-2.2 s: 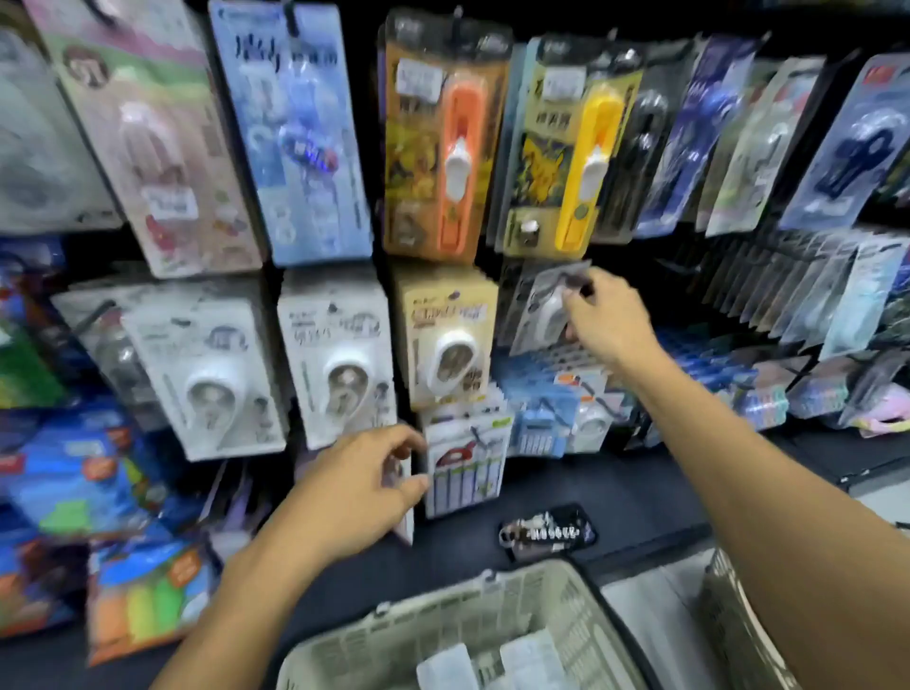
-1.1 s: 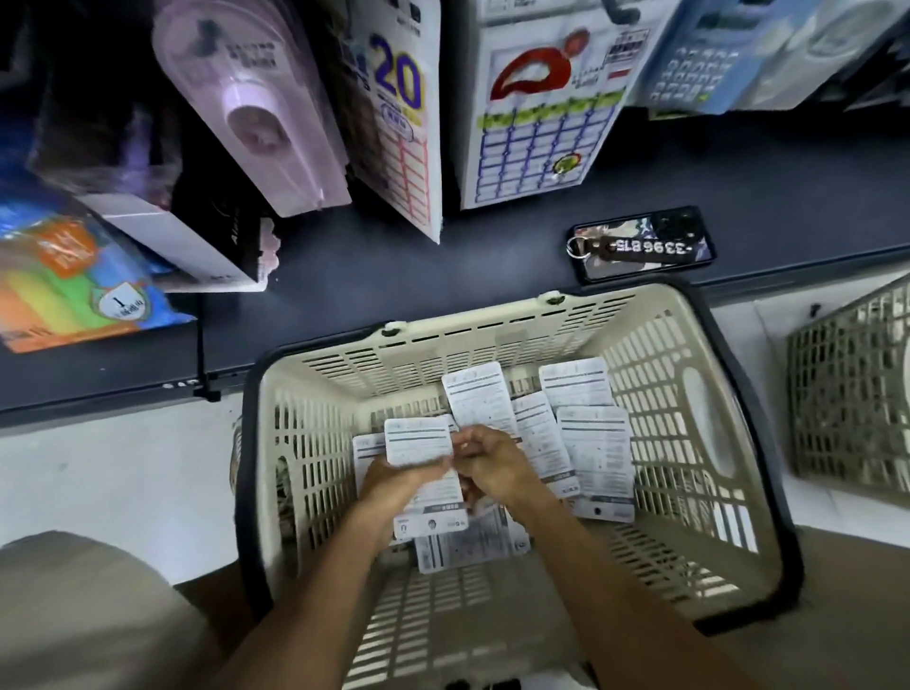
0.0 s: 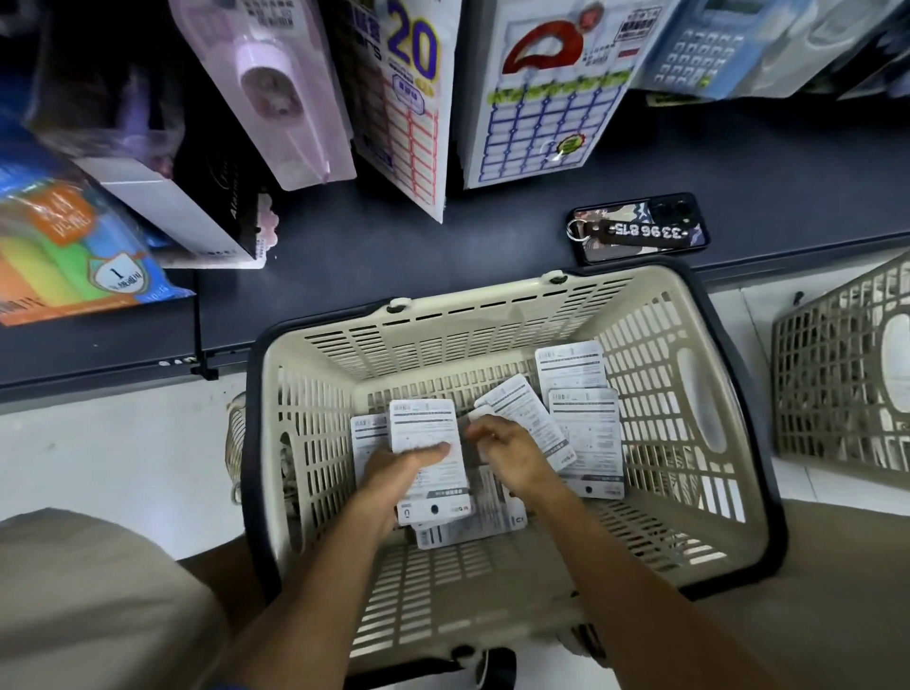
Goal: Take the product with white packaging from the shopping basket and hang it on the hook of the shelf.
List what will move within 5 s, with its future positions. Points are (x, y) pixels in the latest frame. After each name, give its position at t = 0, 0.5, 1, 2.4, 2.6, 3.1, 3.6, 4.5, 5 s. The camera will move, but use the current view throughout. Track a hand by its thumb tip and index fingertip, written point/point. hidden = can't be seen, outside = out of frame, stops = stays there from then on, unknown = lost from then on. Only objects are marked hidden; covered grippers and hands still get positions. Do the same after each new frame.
white correction tape pack: (526, 420) (510, 398) (449, 417) hidden hidden hidden hidden hidden hidden
white correction tape pack: (426, 472) (437, 490) (450, 512) hidden hidden hidden hidden hidden hidden
left hand: (454, 446)/(439, 447) (426, 442)/(419, 428) (463, 448)/(451, 434) unknown
right hand: (476, 444)/(464, 441) (527, 425)/(524, 424) (518, 402)/(517, 405) unknown

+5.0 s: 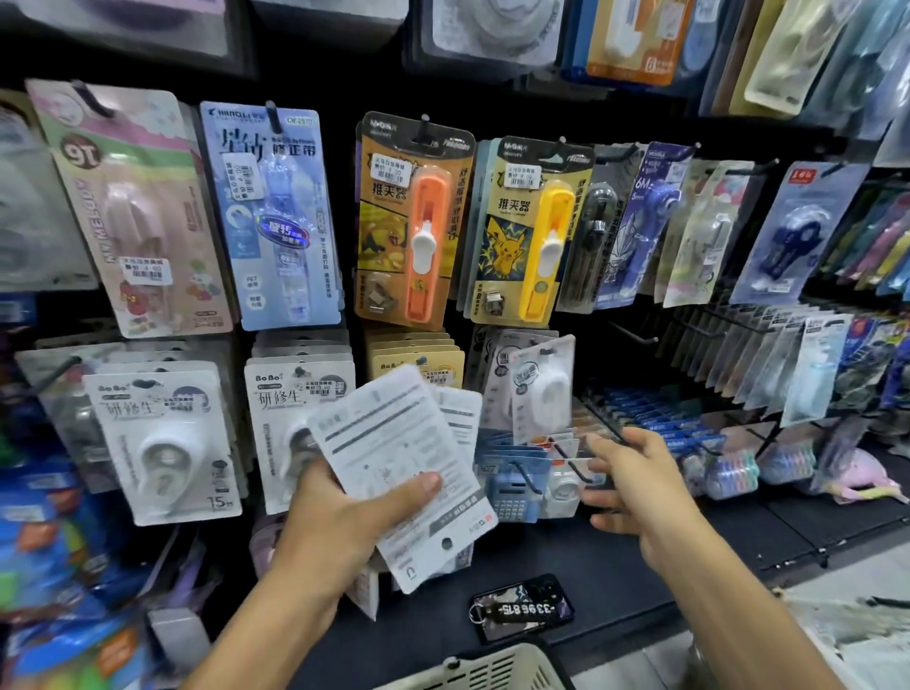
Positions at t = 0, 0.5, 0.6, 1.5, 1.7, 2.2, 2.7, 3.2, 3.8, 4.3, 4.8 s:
white correction tape pack: hidden (470, 527) (461, 473) (556, 406) (538, 380) hidden hidden hidden hidden hidden hidden
white correction tape pack: hidden hidden hidden (421, 447) (454, 486) (554, 409) (530, 382) hidden hidden hidden hidden
white correction tape pack: (402, 475) (452, 620) (421, 554) (353, 497) (380, 457) (382, 470) (392, 463) (551, 403) (525, 382) hidden hidden
left hand: (444, 495)/(423, 450) (418, 528)/(459, 456) (381, 504)/(384, 404) (401, 473)/(376, 415) (424, 472)/(407, 440) (385, 448)/(381, 420) (379, 437)/(388, 411) (360, 476)/(317, 399) (355, 520)/(309, 429) outside outside
right hand: (583, 432)/(592, 437) (477, 497)/(449, 469) (485, 478)/(464, 444) (571, 418)/(599, 411) (470, 470)/(463, 449) (570, 379)/(560, 386) (472, 449)/(490, 416) (557, 398)/(573, 376) (541, 437)/(579, 403) outside outside

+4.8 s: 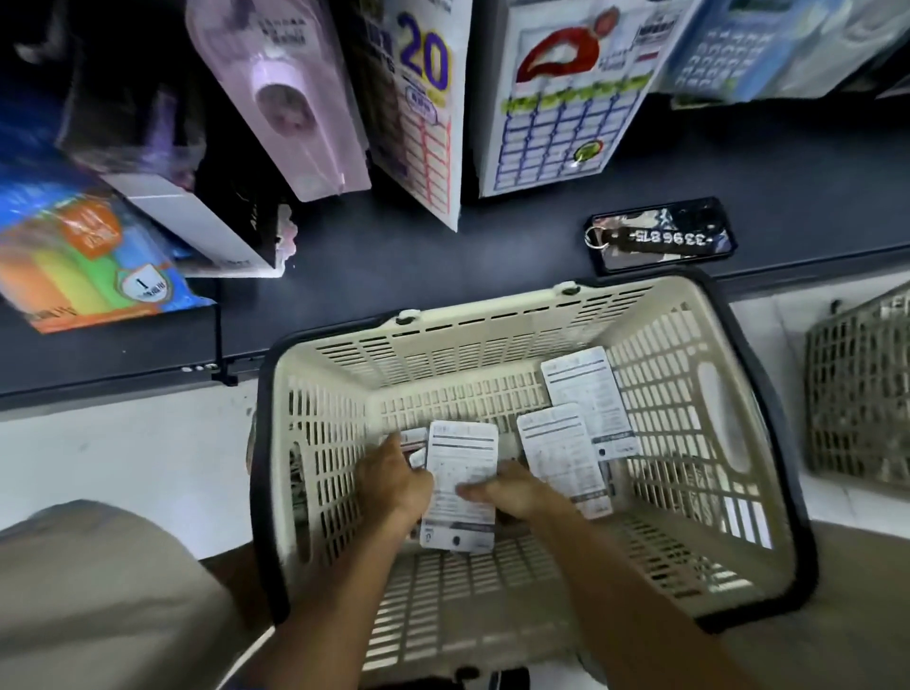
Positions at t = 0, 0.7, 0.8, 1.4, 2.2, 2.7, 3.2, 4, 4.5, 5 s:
white correction tape pack: (590, 403) (590, 403) (590, 403) (590, 403) (590, 403) (590, 403) (560, 406) (586, 472) hidden hidden
white correction tape pack: hidden hidden hidden hidden hidden (459, 455) (461, 446) (490, 431) hidden hidden
white correction tape pack: (564, 461) (564, 461) (564, 461) (516, 465) (460, 484) hidden hidden hidden hidden hidden
white correction tape pack: hidden hidden hidden hidden hidden hidden (450, 538) (461, 539) (489, 479) hidden
left hand: (417, 471)/(398, 434) (430, 466)/(439, 475) (436, 441)/(459, 462) (469, 486)/(447, 458) (476, 483)/(450, 454) (484, 472)/(472, 454) (481, 470)/(446, 444) (518, 476)/(483, 416) unknown
right hand: (458, 494)/(461, 478) (490, 472)/(492, 461) (476, 497)/(477, 475) (531, 464)/(531, 458) (536, 417)/(542, 421) (490, 433)/(483, 450) (539, 412)/(575, 384) (603, 404)/(616, 376) unknown

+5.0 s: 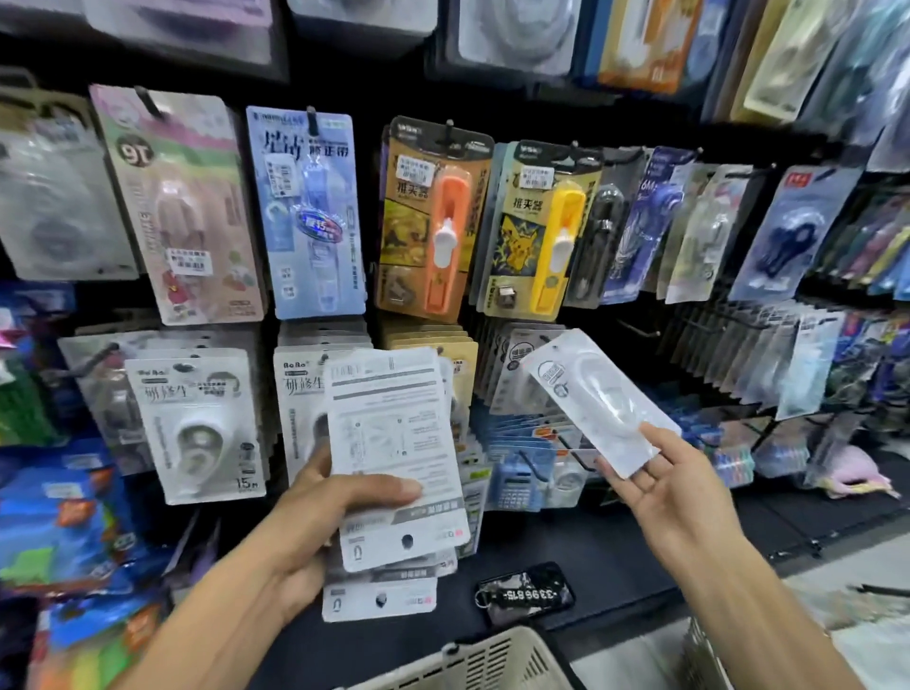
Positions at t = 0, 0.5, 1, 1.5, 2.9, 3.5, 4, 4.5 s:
white correction tape pack: (600, 401) (573, 393) (551, 362) stops
white correction tape pack: (397, 458) (426, 462) (458, 507) (496, 452) (573, 413) (571, 382) (551, 436) (584, 400)
white correction tape pack: hidden hidden hidden (434, 482) (414, 455) (432, 458) (436, 459) (430, 455)
white correction tape pack: (398, 568) (425, 575) (423, 649) (438, 614) (409, 603) (426, 598) (430, 601) (421, 596)
white correction tape pack: (380, 598) (410, 604) hidden hidden hidden hidden hidden hidden
left hand: (418, 518)/(403, 445) (446, 526)/(434, 455) (478, 557)/(470, 501) (469, 524)/(464, 482) (444, 524)/(424, 452) (465, 539)/(451, 462) (469, 536)/(458, 468) (458, 516)/(445, 455)
right hand: (632, 428)/(627, 420) (596, 429)/(597, 458) (481, 452)/(500, 427) (528, 429)/(515, 419) (566, 393)/(594, 375) (586, 360)/(593, 362) (575, 400)/(574, 385) (630, 386)/(628, 379)

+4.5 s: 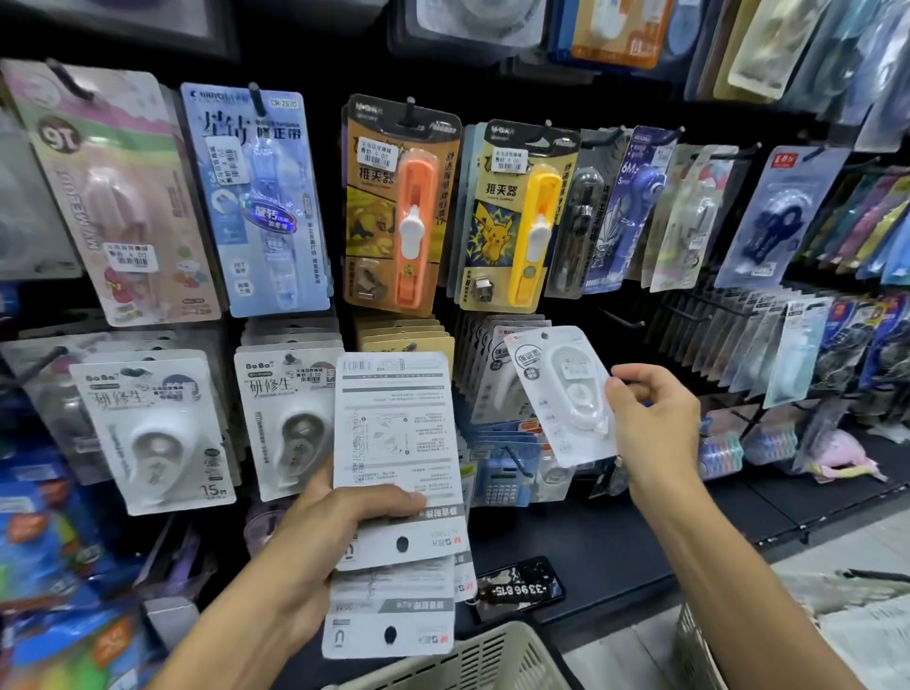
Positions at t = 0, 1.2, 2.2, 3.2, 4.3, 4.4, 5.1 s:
white correction tape pack: (566, 394) (517, 377) hidden hidden hidden hidden hidden
white correction tape pack: (400, 458) (395, 439) (541, 386) hidden hidden hidden hidden
white correction tape pack: (390, 609) (375, 526) (403, 434) (552, 387) (513, 387) (513, 387) hidden
white correction tape pack: hidden hidden (413, 449) (367, 445) (565, 393) (564, 392) (526, 372)
left hand: (427, 523)/(418, 456) (361, 464)/(381, 439) (421, 476)/(424, 418) (385, 446)/(364, 404) (410, 442)/(400, 364) (411, 441)/(402, 363) (410, 454)/(408, 371)
right hand: (612, 379)/(611, 372) (463, 459)/(445, 423) (533, 394)/(535, 405) (565, 355)/(569, 346) (568, 370)/(568, 348) (566, 370)/(566, 346) (536, 407)/(531, 376)

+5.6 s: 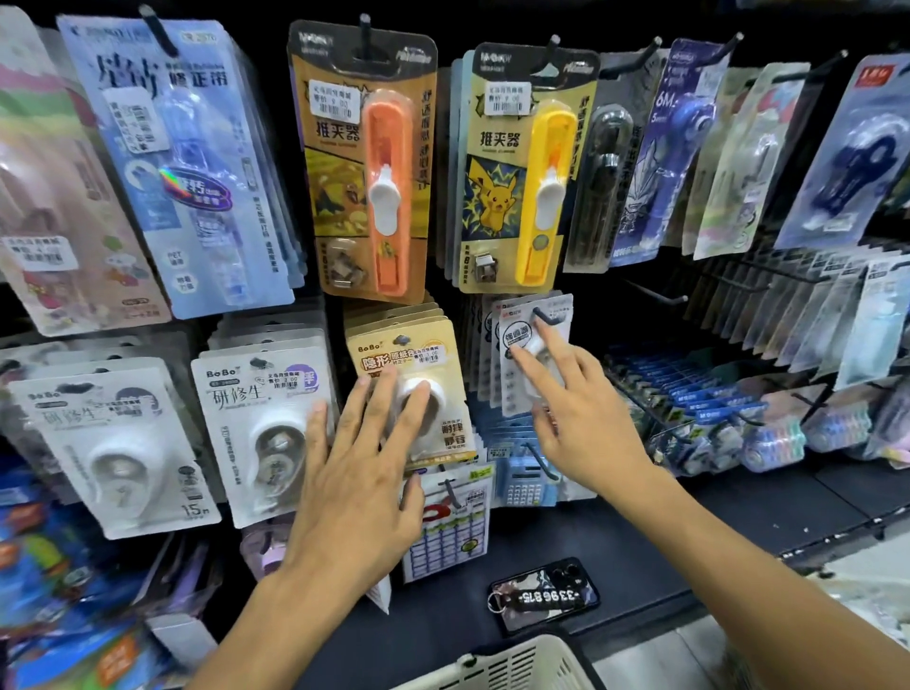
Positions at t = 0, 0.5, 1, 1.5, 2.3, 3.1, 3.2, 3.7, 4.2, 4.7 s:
white BoBo correction tape pack: hidden hidden hidden hidden hidden (663, 591) (659, 592) (652, 493) (615, 407) (631, 387)
white BoBo correction tape pack: hidden hidden hidden hidden outside (745, 664) (742, 669) (697, 484) (707, 361) (706, 370)
beige shopping basket full of white packs: (846, 633) (846, 633) (846, 633) outside outside outside stops
left hand: (421, 470)/(415, 373) (426, 518)/(405, 423) outside/(641, 599) outside/(744, 659) outside (689, 624)/(676, 611) (676, 618)/(666, 606) (737, 501)/(685, 470) (659, 413)/(608, 393) (674, 386)/(611, 360)
right hand: (540, 407)/(522, 348) (546, 471)/(536, 391) outside/(769, 602) outside outside outside/(729, 678) (764, 659)/(744, 651) (734, 436)/(725, 437) (731, 372)/(735, 337) (735, 366)/(735, 343)

